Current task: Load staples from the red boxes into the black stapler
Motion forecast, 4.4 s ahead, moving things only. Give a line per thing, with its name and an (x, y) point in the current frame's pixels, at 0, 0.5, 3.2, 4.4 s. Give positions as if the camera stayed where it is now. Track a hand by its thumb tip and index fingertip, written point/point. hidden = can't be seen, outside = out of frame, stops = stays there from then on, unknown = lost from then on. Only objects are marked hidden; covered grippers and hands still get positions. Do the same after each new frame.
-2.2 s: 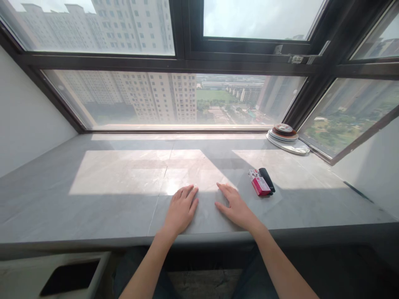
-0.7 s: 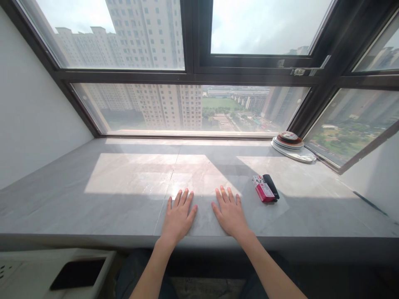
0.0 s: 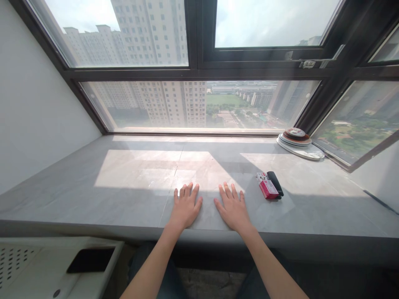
left hand: (200, 199)/(199, 186) (199, 198)/(199, 187) (207, 233)/(212, 220) unknown

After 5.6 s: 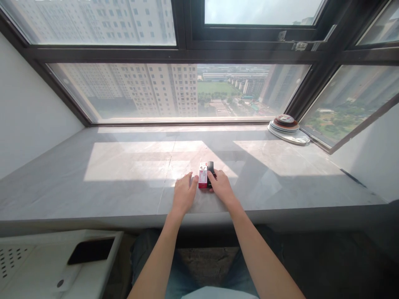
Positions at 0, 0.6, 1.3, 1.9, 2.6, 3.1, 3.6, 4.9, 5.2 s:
black stapler: (211, 174) (226, 180) (224, 180) (220, 182) (210, 180) (217, 180) stops
red staple box: (203, 177) (174, 173) (169, 172) stops
red staple box: hidden (190, 182) (190, 182) (204, 191) (207, 193) (207, 193) (209, 191) hidden (208, 193)
small white box: (203, 167) (194, 165) stops
left hand: (196, 178)/(194, 173) (179, 175)/(172, 168) (179, 185)/(174, 179) (204, 196)/(203, 185) (208, 200)/(204, 185) (203, 198)/(201, 187) (205, 196)/(204, 188) (202, 199)/(203, 185) (202, 198)/(203, 192)
right hand: (211, 172)/(209, 174) (227, 178)/(225, 178) (226, 178)/(225, 176) (223, 180)/(219, 174) (211, 170)/(211, 167) (243, 177)/(243, 178) (216, 188)/(219, 195) (200, 188)/(199, 189) (210, 194)/(210, 195)

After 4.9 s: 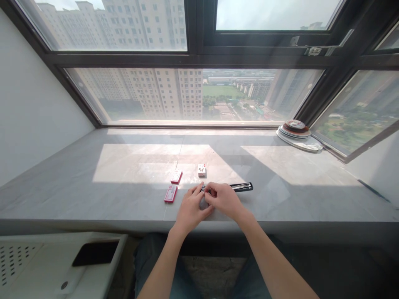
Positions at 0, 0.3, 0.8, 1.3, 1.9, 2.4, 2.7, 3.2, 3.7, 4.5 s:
black stapler: (228, 189) (226, 188) (226, 188) (227, 189) (213, 188) (224, 186) (227, 188) (225, 185) (185, 189) (174, 183)
red staple box: (176, 177) (176, 177) (176, 177) (176, 177) (176, 177) (176, 177) (179, 177) hidden hidden (160, 179)
red staple box: hidden (218, 201) (220, 199) (219, 202) (219, 202) (183, 194) (180, 190) hidden hidden (164, 191)
small white box: (202, 170) (202, 170) (202, 170) (202, 170) (202, 170) (202, 170) (202, 170) (205, 171) (191, 174) (167, 178)
left hand: (211, 206)/(212, 192) (211, 205)/(212, 199) (211, 198)/(210, 205) (214, 201)/(212, 194) (219, 202)/(214, 199) (186, 193)/(183, 193) (184, 188)/(179, 173) (209, 179)/(209, 169) (179, 189)/(180, 180) (209, 192)/(210, 180)
right hand: (209, 195)/(208, 196) (220, 202)/(219, 203) (231, 198)/(232, 205) (242, 194)/(245, 187) (212, 190)/(212, 185) (226, 186)/(227, 184) (227, 187)/(227, 180) (223, 180)/(224, 186) (185, 185)/(182, 186) (232, 189)/(227, 180)

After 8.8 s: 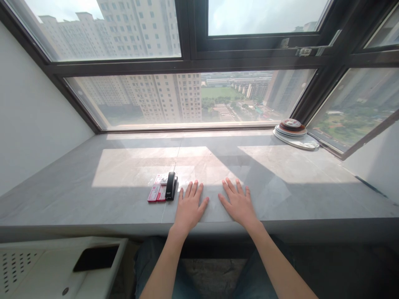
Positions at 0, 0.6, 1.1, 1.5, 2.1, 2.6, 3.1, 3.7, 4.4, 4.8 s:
black stapler: (171, 185) (171, 185) (176, 184) (211, 180) (216, 179) stops
red staple box: (161, 194) (161, 194) (161, 194) (161, 194) (161, 194) (163, 192) (212, 197) (212, 197) (223, 197) (222, 198)
left hand: (207, 199)/(205, 185) (206, 200)/(205, 186) (203, 207)/(208, 197) (207, 201)/(207, 189) (208, 201)/(205, 187) (173, 203)/(165, 193) (212, 204)/(211, 193) (209, 203)/(210, 189) (208, 197)/(208, 192) (202, 191)/(201, 188)
right hand: (222, 196)/(223, 182) (216, 188)/(218, 184) (171, 178)/(176, 170) (207, 182)/(203, 173) (235, 166)/(231, 166) (237, 193)/(233, 190) (218, 195)/(220, 201) (218, 195)/(218, 197) (229, 200)/(228, 192) (220, 200)/(219, 195)

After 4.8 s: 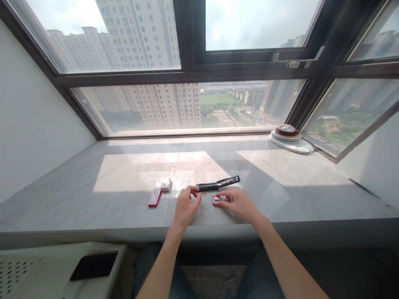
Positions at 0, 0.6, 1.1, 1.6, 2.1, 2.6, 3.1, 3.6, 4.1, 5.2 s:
black stapler: (218, 184) (220, 190) (220, 189) (219, 188) (218, 188) (217, 188) (218, 188) (220, 190) (207, 193) (220, 197)
red staple box: (219, 199) (213, 201) (213, 201) (213, 201) (213, 201) (213, 201) (213, 201) (213, 201) (213, 201) (207, 202)
left hand: (201, 194)/(200, 190) (204, 200)/(203, 194) (204, 200)/(203, 192) (202, 199)/(207, 194) (202, 199)/(205, 194) (204, 197)/(205, 193) (205, 197)/(205, 194) (204, 200)/(203, 194) (204, 200)/(202, 195) (214, 214)/(205, 198)
right hand: (219, 202)/(218, 198) (210, 193)/(207, 193) (211, 190)/(207, 191) (213, 192)/(212, 195) (212, 192)/(212, 195) (208, 188)/(209, 192) (209, 190)/(210, 195) (237, 188)/(237, 182) (207, 195)/(209, 192) (221, 193)/(222, 194)

